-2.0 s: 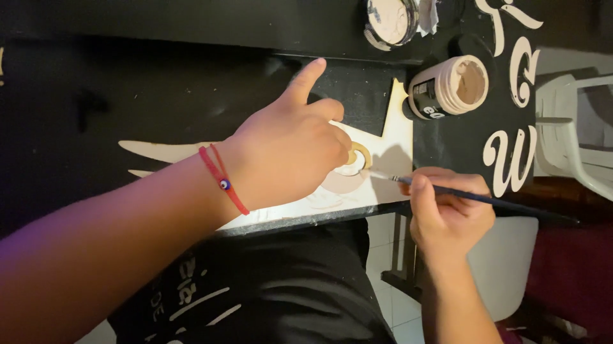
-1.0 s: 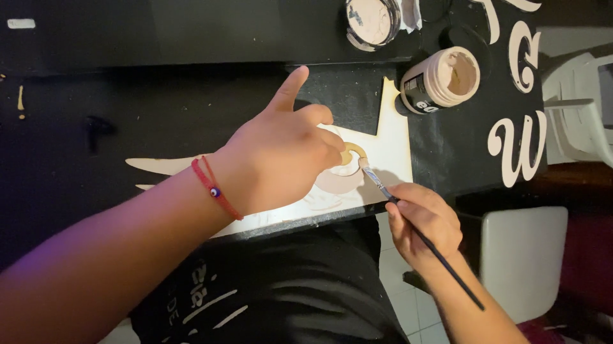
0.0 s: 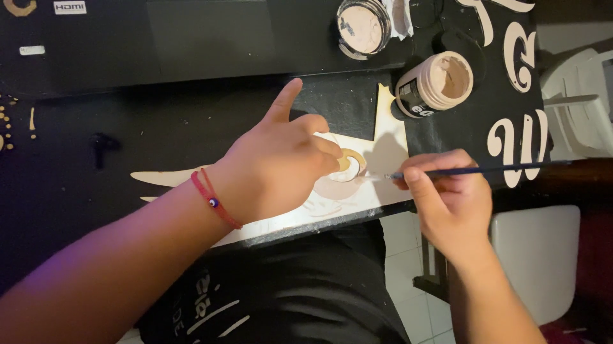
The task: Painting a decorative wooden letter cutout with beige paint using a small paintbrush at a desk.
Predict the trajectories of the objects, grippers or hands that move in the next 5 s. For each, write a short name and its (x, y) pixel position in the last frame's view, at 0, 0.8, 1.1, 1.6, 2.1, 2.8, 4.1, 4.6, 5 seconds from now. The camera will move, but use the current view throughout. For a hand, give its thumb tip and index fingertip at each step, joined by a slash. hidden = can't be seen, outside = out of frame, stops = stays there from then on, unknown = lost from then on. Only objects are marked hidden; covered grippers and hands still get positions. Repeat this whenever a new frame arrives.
small black-handled paintbrush: (455, 171) (443, 191) (438, 178) (446, 179) (473, 168) (442, 160) (539, 177) (589, 58) (543, 64)
wooden script letter S: (335, 186) (340, 188) (343, 188) (343, 189) (342, 188) (342, 189) (338, 190) (332, 187) (320, 186)
left hand: (297, 160)/(330, 172) (310, 164)/(324, 174) (317, 171)/(318, 180) (309, 172)/(309, 187) (304, 176)/(306, 188) (309, 176)/(311, 187) (305, 168)/(316, 178) (316, 163)/(322, 182) (324, 144)/(323, 168)
right hand: (411, 168)/(419, 175) (410, 179)/(421, 180) (406, 171)/(416, 171) (411, 171)/(423, 174) (449, 169)/(457, 168) (412, 159)/(422, 158) (568, 182)/(562, 175) (531, 62)/(542, 62) (501, 59)/(506, 69)

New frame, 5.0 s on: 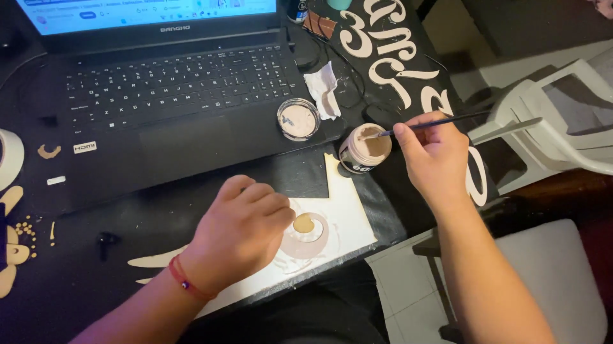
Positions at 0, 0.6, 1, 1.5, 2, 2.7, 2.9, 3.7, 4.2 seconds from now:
small black-handled paintbrush: (428, 124) (430, 121) (455, 142) (389, 203) (378, 203) (373, 202) (380, 198) (376, 209) (370, 213)
left hand: (273, 212)/(276, 230) (262, 212)/(272, 224) (265, 223)/(270, 230) (245, 231)/(252, 222) (257, 244)/(261, 239) (257, 238)/(261, 242) stops
right hand: (399, 125)/(406, 131) (409, 119)/(415, 130) (453, 132)/(452, 149) (364, 207)/(365, 210) (349, 207)/(352, 208) (343, 207)/(347, 208) (348, 203)/(352, 205) (346, 209)/(351, 213) (345, 210)/(349, 214)

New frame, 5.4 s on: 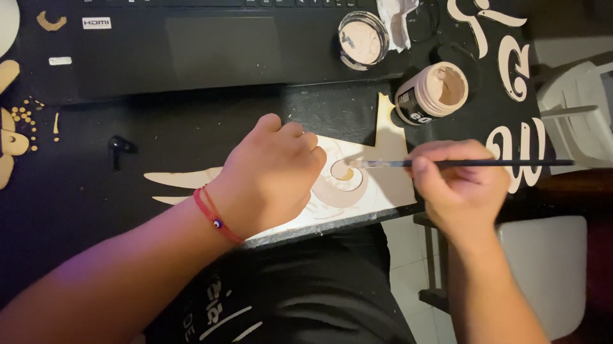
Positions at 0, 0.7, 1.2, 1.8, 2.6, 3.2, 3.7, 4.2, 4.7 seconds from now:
small black-handled paintbrush: (458, 163) (445, 167) (453, 164) (441, 163) (445, 163) (463, 155) (470, 141) (462, 149) (440, 151)
right hand: (417, 156)/(425, 162) (402, 164)/(409, 170) (407, 160)/(414, 167) (400, 162)/(407, 166) (402, 159)/(409, 163) (419, 150)/(423, 158) (424, 138)/(431, 145) (419, 147)/(425, 152) (399, 152)/(407, 152)

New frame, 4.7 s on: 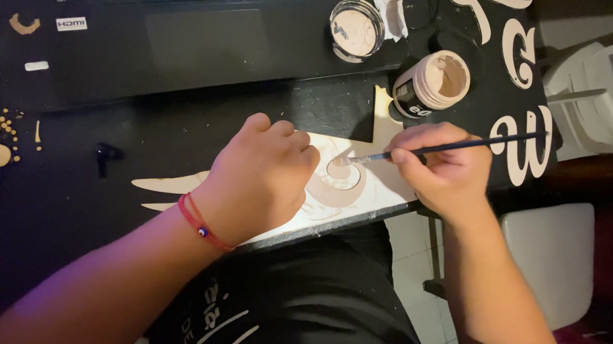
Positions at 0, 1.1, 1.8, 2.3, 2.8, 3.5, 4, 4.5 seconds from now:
small black-handled paintbrush: (440, 148) (447, 148) (469, 181) (473, 185) (463, 195) (460, 237) (521, 242) (575, 261)
wooden script letter S: (323, 193) (327, 196) (329, 195) (327, 196) (326, 198) (324, 199) (331, 201) (463, 205)
left hand: (285, 176)/(288, 180) (284, 177)/(287, 181) (286, 176)/(287, 180) (284, 177)/(286, 181) (284, 177)/(285, 182) (282, 175)/(284, 183) (288, 180)/(287, 179) (353, 190)/(354, 181)
right hand: (396, 150)/(404, 150) (406, 146)/(413, 150) (436, 173)/(440, 180) (439, 177)/(442, 183) (432, 184)/(437, 189) (432, 220)/(437, 223) (527, 240)/(535, 242) (560, 247)/(552, 247)

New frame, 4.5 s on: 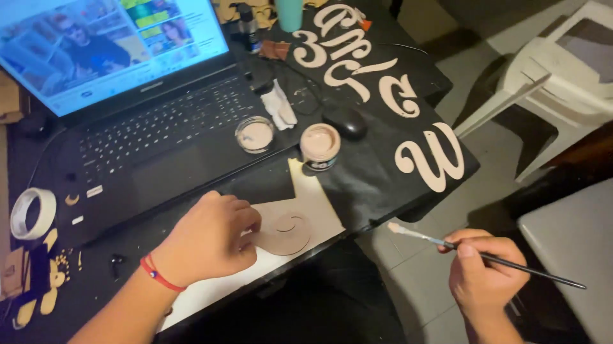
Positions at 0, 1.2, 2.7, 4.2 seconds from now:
small black-handled paintbrush: (486, 256) (528, 248) (518, 261) (380, 249)
wooden script letter S: (269, 240) (376, 135) stops
wooden script letter W: (433, 158) (433, 158) (291, 173) (274, 248)
left hand: (244, 246)/(248, 237) (355, 78)/(338, 78) (258, 142)/(269, 151) (253, 266)/(246, 257)
right hand: (464, 245)/(465, 247) (536, 243)/(516, 257) (532, 267)/(536, 264) (370, 252)/(380, 242)

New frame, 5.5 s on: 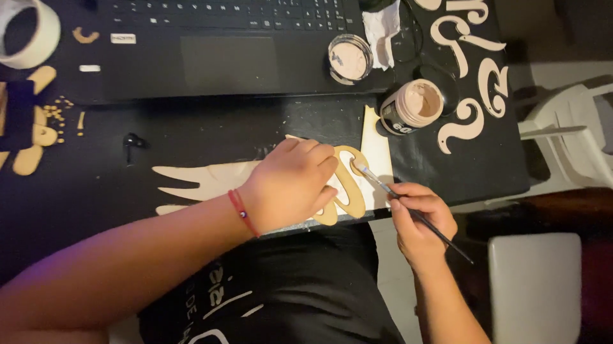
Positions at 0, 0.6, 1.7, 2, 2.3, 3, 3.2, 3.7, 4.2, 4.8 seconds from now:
small black-handled paintbrush: (413, 211) (428, 189) (439, 189) (423, 189) (432, 180) (424, 181) (432, 170) (429, 174) (428, 175) (433, 180)
right hand: (392, 199)/(403, 203) (394, 186)/(399, 185) (403, 184)/(408, 184) (394, 182)/(397, 181) (401, 172)/(408, 173) (392, 174)/(397, 175) (409, 165)/(414, 170) (398, 169)/(402, 170) (397, 174)/(400, 175) (405, 179)/(403, 183)

